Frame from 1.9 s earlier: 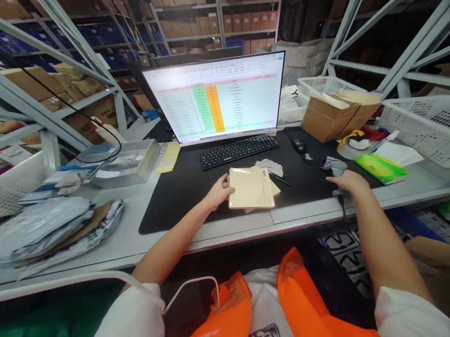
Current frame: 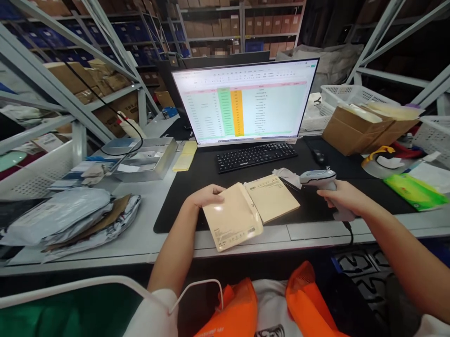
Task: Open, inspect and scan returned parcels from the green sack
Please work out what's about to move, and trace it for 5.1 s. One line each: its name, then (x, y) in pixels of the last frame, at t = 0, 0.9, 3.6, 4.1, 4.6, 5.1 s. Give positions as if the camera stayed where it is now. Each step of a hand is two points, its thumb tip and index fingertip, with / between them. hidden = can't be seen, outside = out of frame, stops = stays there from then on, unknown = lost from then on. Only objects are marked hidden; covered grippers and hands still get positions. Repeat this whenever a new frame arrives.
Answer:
grey handheld barcode scanner: (321, 180) hidden hidden (299, 195) (354, 182) (355, 186)
glossy cream flat packet: (232, 216) (268, 194) hidden hidden hidden hidden
bulky white plastic mailer: (60, 214) (60, 214) (153, 187) (224, 184) (196, 195) (216, 208)
left hand: (225, 200)/(231, 199) (264, 182)/(260, 185) (138, 223)/(113, 203) (214, 209)/(201, 187) (179, 215)/(177, 203) (208, 241)/(220, 235)

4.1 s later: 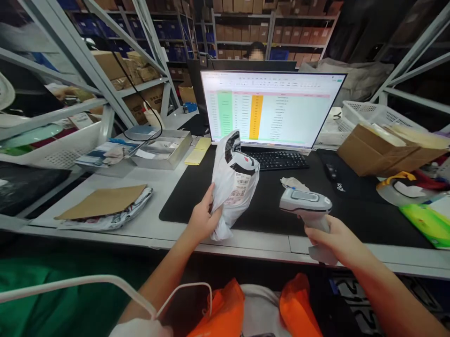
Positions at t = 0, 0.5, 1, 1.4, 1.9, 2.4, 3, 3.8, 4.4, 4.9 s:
grey handheld barcode scanner: (309, 208) (367, 205) (368, 209) stops
bulky white plastic mailer: (233, 184) (205, 190) (224, 204) (228, 214) (225, 193) (237, 199) (229, 200) (219, 205) (216, 199) (216, 212)
black scissors: (297, 196) (297, 196) (297, 196) (297, 196) (307, 189) (247, 195) (256, 198) (294, 201) stops
left hand: (221, 207)/(212, 183) (188, 206)/(187, 195) (211, 236)/(224, 232) (220, 256)/(221, 241) (199, 199)/(203, 198) (215, 193)/(214, 197) (211, 195)/(209, 201) (237, 183)/(226, 190) (199, 165)/(198, 167) (223, 201)/(219, 183)
right hand: (304, 231)/(308, 230) (367, 204)/(370, 207) (285, 170)/(288, 165) (287, 171)/(291, 171) (307, 196)/(309, 195) (259, 201)/(255, 191) (267, 209)/(259, 195) (266, 196)/(260, 186) (251, 210)/(254, 215) (239, 203)/(239, 181)

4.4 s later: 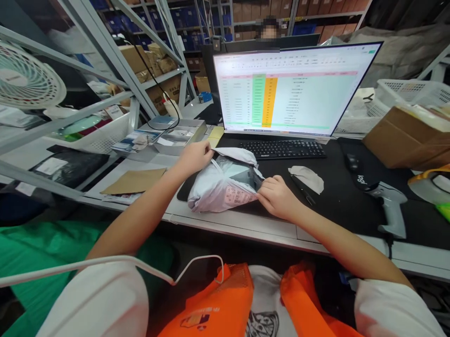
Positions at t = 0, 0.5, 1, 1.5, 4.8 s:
bulky white plastic mailer: (224, 183) (224, 195) (221, 204) (216, 203) hidden
light blue flat box: (238, 173) (235, 177) (235, 185) (193, 162) hidden
left hand: (209, 150)/(208, 152) (230, 185)/(227, 168) (229, 197)/(229, 174) (184, 181)/(178, 168) unknown
right hand: (256, 194)/(260, 200) (246, 188)/(247, 167) (250, 197)/(247, 175) (247, 191)/(249, 164) unknown

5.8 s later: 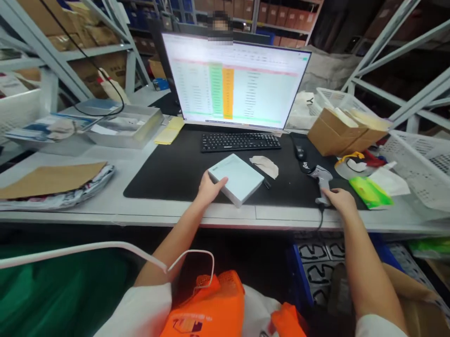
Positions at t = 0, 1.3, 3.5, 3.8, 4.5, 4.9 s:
grey handheld barcode scanner: hidden (318, 179) hidden (321, 185) (320, 183) (335, 196)
light blue flat box: (236, 178) (160, 181) hidden hidden hidden hidden
white mailer with brown cardboard attached: (56, 184) (56, 184) (47, 186) (47, 178) (174, 168) (222, 165)
left hand: (224, 178)/(209, 169) (176, 199)/(124, 195) (57, 207)/(28, 199) (81, 185)/(77, 184) unknown

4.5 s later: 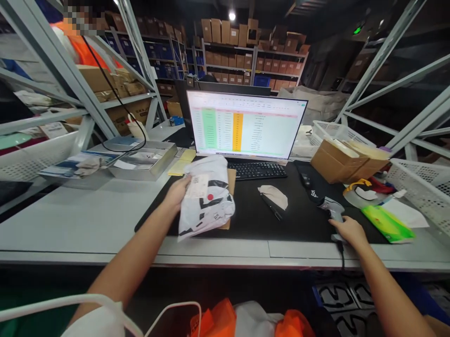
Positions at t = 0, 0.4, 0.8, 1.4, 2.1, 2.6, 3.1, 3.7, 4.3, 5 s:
grey handheld barcode scanner: (334, 212) (354, 229) (289, 231) (293, 218) (327, 208) stops
black scissors: (273, 208) (273, 208) (273, 208) (273, 208) (273, 208) (273, 208) (274, 205) (306, 229) (292, 219) (267, 201)
white mailer with brown cardboard attached: (185, 202) (234, 196) (235, 192) (233, 192) (225, 190) (231, 200) (232, 203) (235, 207) (251, 190) (249, 196)
right hand: (327, 218)/(337, 220) (342, 225)/(341, 223) (279, 248)/(276, 233) (285, 228)/(288, 221) (278, 186)/(279, 185) (264, 174)/(268, 174) (277, 213)/(283, 215) (305, 226)/(308, 234) (297, 228)/(294, 221) (282, 206)/(280, 198)

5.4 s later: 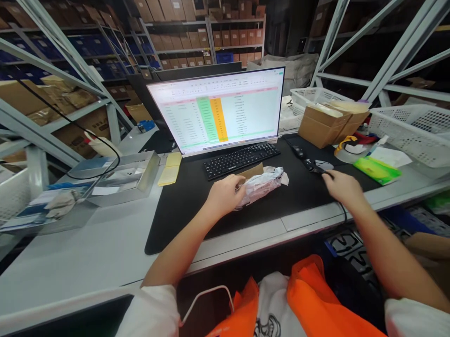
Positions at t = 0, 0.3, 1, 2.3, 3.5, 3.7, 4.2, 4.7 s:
black scissors: (320, 169) (299, 185) stops
white mailer with brown cardboard attached: (259, 183) (257, 197) (257, 193) (255, 191) (262, 200) (260, 199) (258, 203) (262, 201)
left hand: (244, 186)/(246, 183) (260, 194)/(254, 197) (260, 192)/(258, 200) (258, 207)/(251, 206) (265, 200)/(272, 189) (252, 188)/(257, 189) (265, 204)/(263, 201) (259, 193)/(264, 196)
right hand: (326, 174)/(325, 173) (275, 198)/(274, 201) (262, 193)/(267, 207) (281, 205)/(287, 213) (286, 197)/(281, 195) (284, 199)/(280, 199) (277, 209)/(273, 205) (277, 209)/(279, 190)

